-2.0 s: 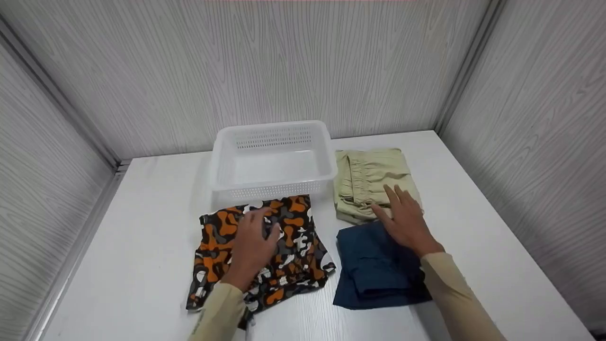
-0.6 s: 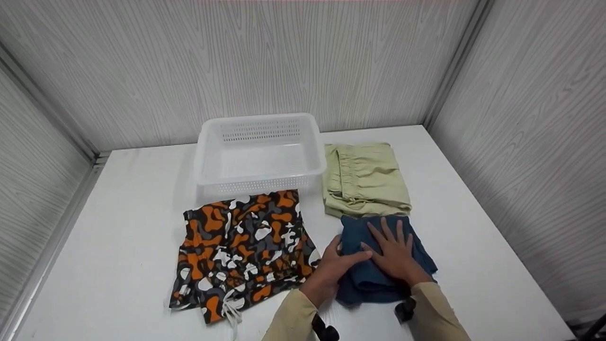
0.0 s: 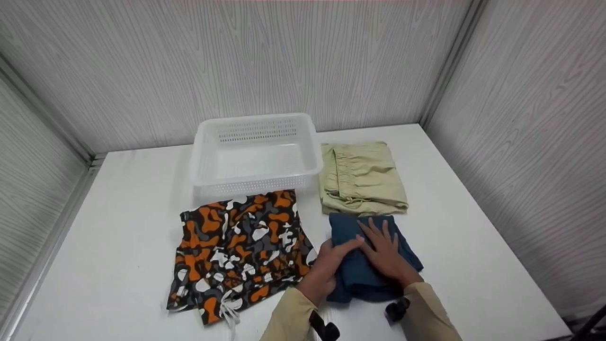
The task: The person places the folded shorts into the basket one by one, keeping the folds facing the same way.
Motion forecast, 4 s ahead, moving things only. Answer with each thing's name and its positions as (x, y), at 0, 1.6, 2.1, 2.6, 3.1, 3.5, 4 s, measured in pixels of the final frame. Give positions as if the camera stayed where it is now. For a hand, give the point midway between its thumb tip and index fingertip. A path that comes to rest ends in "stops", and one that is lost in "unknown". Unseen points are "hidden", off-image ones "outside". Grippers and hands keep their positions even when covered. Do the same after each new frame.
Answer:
dark blue folded shorts: (371, 257) (328, 229) (308, 233) (298, 231) (296, 228) (297, 228) hidden
left hand: (348, 231) (303, 206) (274, 210) (261, 219) stops
right hand: (354, 224) (344, 218) (335, 219) (325, 210) stops

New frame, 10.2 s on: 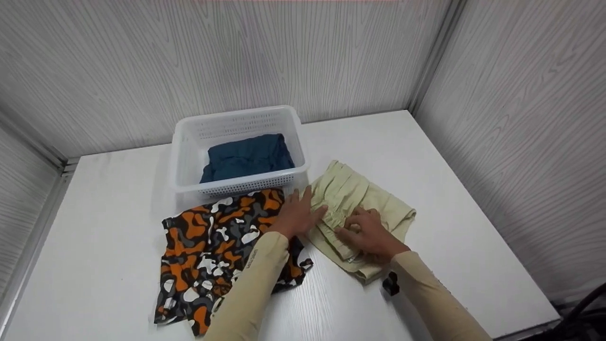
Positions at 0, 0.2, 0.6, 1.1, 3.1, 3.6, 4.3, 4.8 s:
light khaki folded shorts: (358, 218) (356, 218) (351, 223) (351, 225) (343, 211) (313, 216) (296, 213) (291, 205)
left hand: (314, 192) (313, 191) (315, 195) (334, 204) (330, 186) (277, 187) (249, 194) (241, 192)
right hand: (337, 229) (339, 229) (343, 219) (343, 210) unknown

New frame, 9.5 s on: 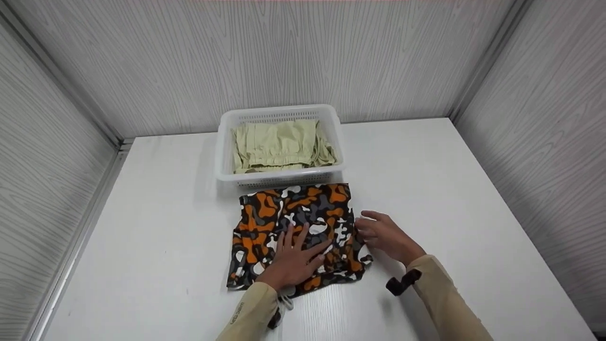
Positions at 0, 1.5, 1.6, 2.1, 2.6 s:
right hand: (354, 212) (368, 206) (369, 205) (370, 217) (374, 217)

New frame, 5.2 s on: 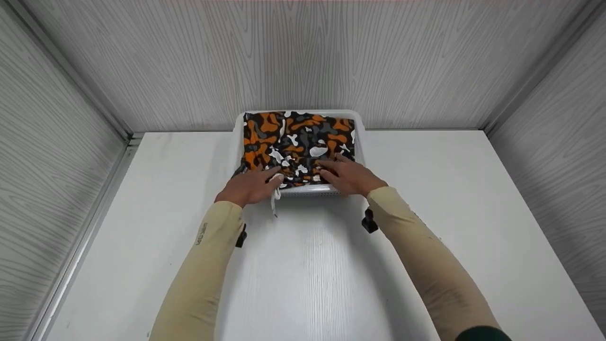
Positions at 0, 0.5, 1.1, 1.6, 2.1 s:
left hand: (277, 168) (281, 168) (268, 186) (272, 179) unknown

